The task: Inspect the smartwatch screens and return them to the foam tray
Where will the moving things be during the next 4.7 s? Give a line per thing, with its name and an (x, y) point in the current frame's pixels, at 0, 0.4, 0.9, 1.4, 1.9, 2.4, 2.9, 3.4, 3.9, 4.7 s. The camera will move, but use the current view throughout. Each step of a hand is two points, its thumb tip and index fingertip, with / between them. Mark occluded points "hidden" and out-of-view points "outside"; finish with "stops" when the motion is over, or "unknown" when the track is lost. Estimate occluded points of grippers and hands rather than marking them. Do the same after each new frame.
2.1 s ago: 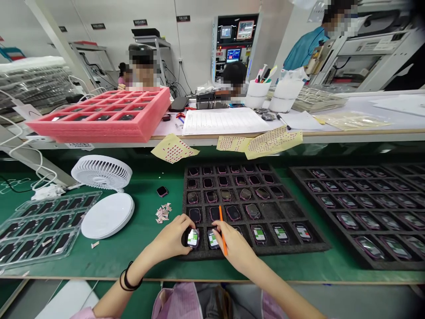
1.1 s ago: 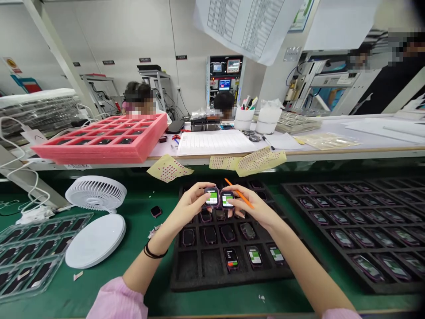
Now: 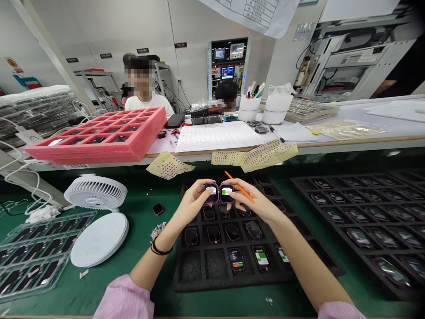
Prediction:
left hand: (216, 188)/(216, 184) (215, 187)/(217, 184) (214, 199)/(219, 179) (214, 190)/(210, 176) (211, 185)/(211, 177) (214, 191)/(210, 176) (212, 186)/(211, 183) (212, 185)/(214, 183) (214, 190)/(213, 180) (215, 193)/(212, 178)

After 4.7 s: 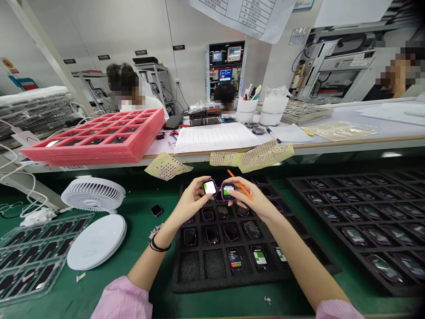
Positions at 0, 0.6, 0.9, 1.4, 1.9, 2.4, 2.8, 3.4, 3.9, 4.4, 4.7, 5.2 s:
orange stick tool: (240, 185) (239, 185) (239, 186) (243, 184) (242, 185) (244, 183) (247, 182) (239, 186) (232, 192) (235, 198) (232, 198) (232, 200)
purple smartwatch: (209, 188) (206, 191) (208, 189) (206, 192) (207, 195) (206, 193) (207, 193) (210, 190) (213, 200) (216, 206) stops
purple smartwatch: (228, 191) (226, 192) (226, 191) (233, 192) (231, 192) (233, 190) (239, 190) (227, 192) (221, 198) (223, 204) stops
left hand: (214, 193)/(211, 179) (210, 186)/(210, 185) (215, 194)/(211, 182) (213, 187)/(210, 186) (214, 187)/(212, 190) (210, 186)/(211, 187) (210, 186)/(211, 187) (217, 199)/(213, 180) (216, 206)/(223, 191) (221, 211)/(229, 194) stops
right hand: (228, 191)/(224, 184) (227, 192)/(222, 185) (226, 200)/(223, 185) (231, 185)/(228, 186) (227, 196)/(226, 186) (230, 188)/(228, 183) (234, 183)/(233, 184) (227, 186)/(223, 184) (219, 202)/(214, 188) (223, 209)/(215, 196) (221, 212)/(214, 196) (221, 214)/(213, 195)

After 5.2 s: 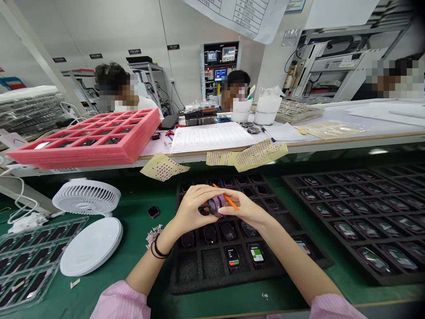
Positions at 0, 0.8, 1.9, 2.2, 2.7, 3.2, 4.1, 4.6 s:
orange stick tool: (228, 199) (235, 190) (265, 210) (263, 210) (264, 210) (261, 212) (269, 211) (242, 187)
left hand: (218, 211)/(225, 194) (215, 208)/(220, 190) stops
right hand: (218, 213)/(210, 195) (226, 195)/(218, 183) (259, 202)/(237, 213) (254, 201)/(235, 214) (256, 200)/(236, 216) (253, 202)/(235, 217) (258, 199)/(241, 216) (230, 196)/(237, 195)

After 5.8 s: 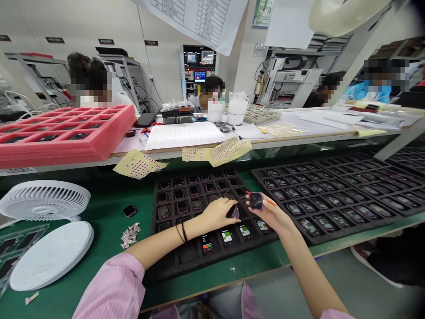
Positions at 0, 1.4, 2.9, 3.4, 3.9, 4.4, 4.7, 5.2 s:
orange stick tool: (264, 198) (267, 206) (265, 209) (269, 200) (267, 203) (236, 226) (232, 227) (222, 191)
purple smartwatch: (256, 200) (268, 211) (248, 213) (253, 198) hidden hidden hidden hidden
purple smartwatch: (207, 243) (207, 243) (207, 243) (207, 243) (207, 243) (208, 243) (208, 238) (191, 187)
purple smartwatch: (226, 237) (226, 237) (226, 237) (226, 237) (226, 237) (226, 237) (225, 236) (210, 195)
left hand: (240, 222)/(238, 204) (244, 217)/(250, 215) (250, 221)/(259, 203) (244, 217)/(244, 195) (208, 232)/(207, 227) (206, 251)/(207, 238) (206, 249)/(207, 233) (195, 190)/(194, 177)
right hand: (261, 201)/(256, 197) (276, 212)/(262, 201) (257, 212)/(267, 217) (252, 202)/(267, 210) (248, 206)/(259, 214) (226, 230)/(222, 228) (224, 227)/(221, 231) (211, 196)/(208, 188)

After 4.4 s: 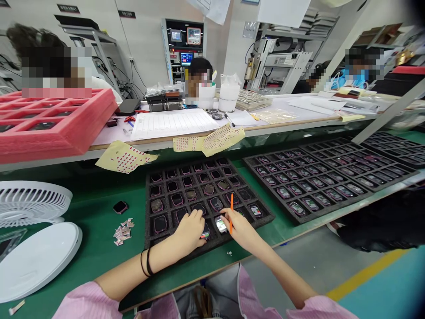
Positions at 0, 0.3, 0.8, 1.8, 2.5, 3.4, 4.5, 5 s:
orange stick tool: (231, 214) (227, 215) (217, 181) (199, 166) stops
purple smartwatch: (205, 232) (204, 228) (183, 179) (172, 176) (170, 176) (172, 174) stops
purple smartwatch: (221, 225) (220, 224) (205, 186) (187, 175) (186, 175) (189, 172) stops
left hand: (203, 240)/(203, 228) (203, 238)/(203, 223) (189, 182)/(187, 168) (176, 173)/(177, 167) (177, 173)/(176, 169) (174, 171)/(176, 165) (174, 170)/(174, 164) (177, 175)/(173, 164)
right hand: (221, 219)/(218, 217) (219, 216)/(217, 220) (207, 187)/(203, 179) (188, 173)/(185, 168) (188, 172)/(184, 168) (189, 169)/(186, 165) (189, 170)/(186, 166) (188, 176)/(187, 166)

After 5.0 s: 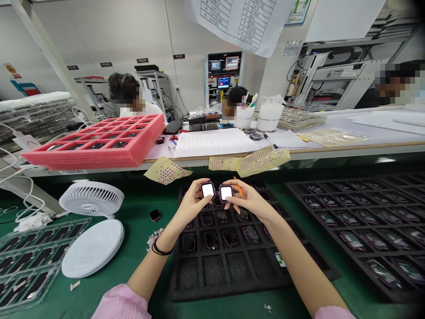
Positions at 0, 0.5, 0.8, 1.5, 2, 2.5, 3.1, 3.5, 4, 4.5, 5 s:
left hand: (214, 194)/(209, 181) (211, 187)/(212, 190) (213, 191)/(213, 185) (211, 190)/(213, 186) (211, 188)/(213, 186) (209, 187)/(212, 188) (210, 188)/(213, 186) (213, 190)/(213, 186) (213, 193)/(212, 182) (209, 186)/(210, 188) (214, 195)/(209, 184)
right hand: (225, 198)/(223, 186) (225, 189)/(225, 190) (224, 195)/(224, 189) (226, 189)/(228, 191) (227, 188)/(223, 190) (225, 203)/(222, 189) (227, 190)/(224, 187) (226, 192)/(224, 187) (230, 185)/(226, 186) (229, 186)/(225, 187) (228, 192)/(224, 187)

